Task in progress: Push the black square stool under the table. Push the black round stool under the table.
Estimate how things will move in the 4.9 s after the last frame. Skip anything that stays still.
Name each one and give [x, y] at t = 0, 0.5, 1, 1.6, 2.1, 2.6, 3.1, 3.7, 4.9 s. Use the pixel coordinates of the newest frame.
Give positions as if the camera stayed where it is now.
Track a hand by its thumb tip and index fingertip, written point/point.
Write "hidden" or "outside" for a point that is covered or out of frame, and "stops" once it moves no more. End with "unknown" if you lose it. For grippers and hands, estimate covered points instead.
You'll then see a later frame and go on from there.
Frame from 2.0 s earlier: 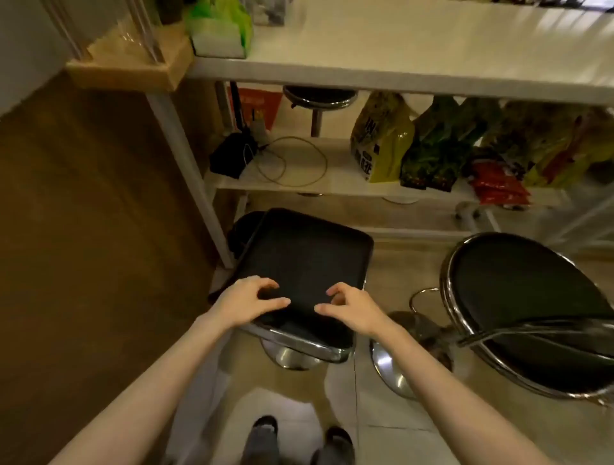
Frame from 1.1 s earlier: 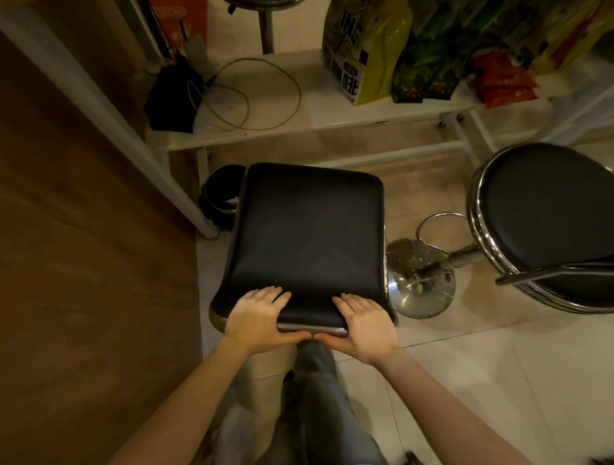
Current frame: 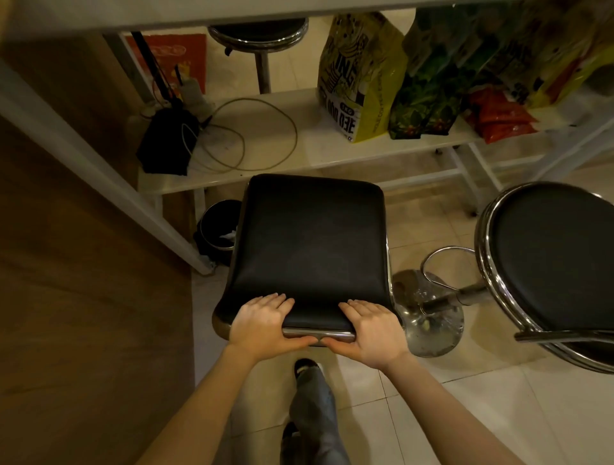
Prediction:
black square stool: [309, 255] [314, 247] [324, 241] [331, 237] [329, 237] [322, 235] stops
black round stool with chrome backrest: [555, 268] [555, 268] [555, 268] [555, 268] [555, 268] [555, 268] [555, 268] [565, 283] [575, 234]
left hand: [317, 327]/[288, 312] [325, 314]/[296, 306] [359, 301]/[320, 297] [380, 295]/[334, 287] [380, 300]/[333, 277] [613, 207]/[563, 203] outside outside outside
right hand: [326, 328]/[343, 311] [332, 315]/[348, 301] [362, 303]/[365, 283] [388, 293]/[376, 271] [383, 291]/[379, 264] outside/[608, 187] outside outside outside

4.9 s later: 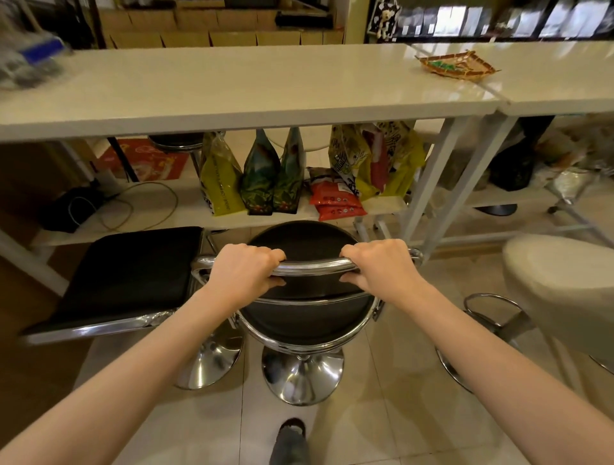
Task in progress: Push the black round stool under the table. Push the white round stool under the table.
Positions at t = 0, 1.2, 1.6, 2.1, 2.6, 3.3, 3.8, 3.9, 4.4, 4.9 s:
black round stool with chrome backrest: [305, 290] [303, 249] [304, 245] [308, 242] [307, 242] [403, 222] stops
white round stool: [566, 288] [566, 288] [566, 288] [566, 288] [566, 288] [566, 288] [566, 288] [566, 288] outside [601, 292]
left hand: [289, 269]/[284, 250] [282, 221]/[275, 205] [286, 218]/[281, 203] [300, 203]/[294, 191] [292, 211]/[286, 198] [464, 194]/[464, 141] outside outside outside outside
right hand: [348, 287]/[360, 267] [339, 223]/[345, 201] [342, 216]/[350, 197] [346, 216]/[351, 196] [337, 212]/[342, 195] [455, 200]/[476, 135] outside outside outside outside

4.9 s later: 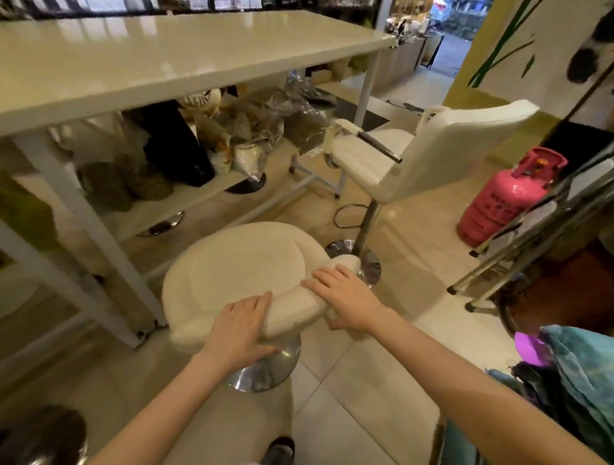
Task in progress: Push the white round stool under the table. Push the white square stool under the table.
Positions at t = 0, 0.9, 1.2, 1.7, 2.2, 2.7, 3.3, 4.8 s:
white round stool: [251, 283] [259, 278] [254, 269] [248, 239] [237, 218] [231, 210] [238, 207] [265, 191]
left hand: [283, 358]/[269, 298] [244, 339]/[254, 303] [236, 324]/[247, 289] [227, 286]/[238, 254] [218, 260]/[229, 226] [213, 250]/[221, 219] [242, 250]/[245, 219] [308, 164]/[278, 155]
right hand: [326, 324]/[303, 276] [312, 293]/[304, 295] [305, 280]/[296, 281] [289, 246]/[282, 247] [277, 217]/[270, 219] [268, 215]/[260, 215] [289, 217]/[273, 203] [318, 177]/[299, 144]

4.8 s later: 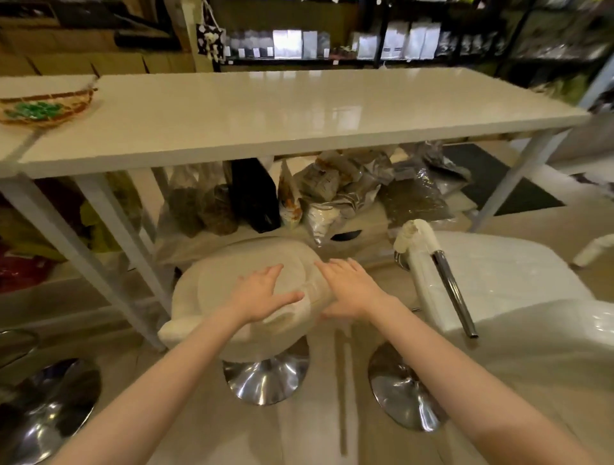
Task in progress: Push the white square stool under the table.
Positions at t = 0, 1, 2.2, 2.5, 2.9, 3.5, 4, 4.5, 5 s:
white round stool: [251, 297] [300, 297] stops
white square stool with armrests: [513, 302] [513, 302] [516, 310] [523, 310] [531, 310] [501, 268] [493, 242] [496, 239] [515, 239]
left hand: [304, 291]/[282, 259] outside outside outside outside outside [598, 253]/[570, 210] [591, 244]/[560, 204] [599, 243]/[582, 201]
right hand: [316, 311]/[313, 254] outside outside outside outside outside outside/[603, 216] [604, 247]/[592, 209] [613, 247]/[597, 202]

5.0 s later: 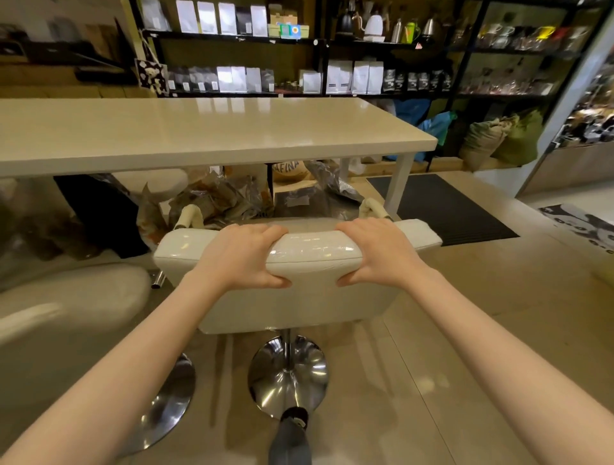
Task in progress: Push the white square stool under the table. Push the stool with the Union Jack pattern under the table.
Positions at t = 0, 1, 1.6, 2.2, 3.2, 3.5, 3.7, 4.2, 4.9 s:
white square stool with armrests: [299, 270] [296, 271] [287, 276] [297, 88] stops
left hand: [295, 279]/[292, 227] [320, 284]/[307, 234] [366, 266]/[330, 209] [516, 161]/[500, 115] [474, 83]/[467, 74] [441, 78]/[432, 71] [421, 77]/[415, 69] [375, 73]/[367, 66] [312, 83]/[303, 79]
right hand: [335, 283]/[333, 229] [360, 280]/[353, 230] [370, 268]/[356, 203] [518, 167]/[534, 134] [499, 91]/[498, 83] [461, 84]/[461, 73] [436, 80]/[436, 69] [386, 72]/[384, 61] [318, 79]/[310, 70]

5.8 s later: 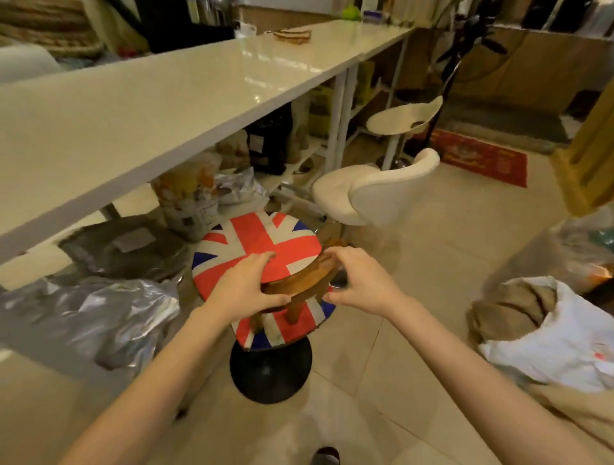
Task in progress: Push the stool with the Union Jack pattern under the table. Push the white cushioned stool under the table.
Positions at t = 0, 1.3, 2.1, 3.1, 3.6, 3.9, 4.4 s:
Union Jack pattern stool: [264, 273] [254, 240] [232, 219] [257, 199] [263, 198] [270, 192] [287, 181]
left hand: [292, 295]/[275, 248] [284, 259]/[247, 269] [253, 237]/[223, 250] [292, 215]/[265, 232] [294, 214]/[264, 228] [291, 199]/[260, 192] [369, 153]/[350, 139]
right hand: [321, 295]/[322, 252] [274, 272]/[286, 251] [245, 250]/[250, 232] [287, 224]/[277, 212] [289, 226]/[272, 212] [296, 214]/[265, 187] [363, 160]/[355, 129]

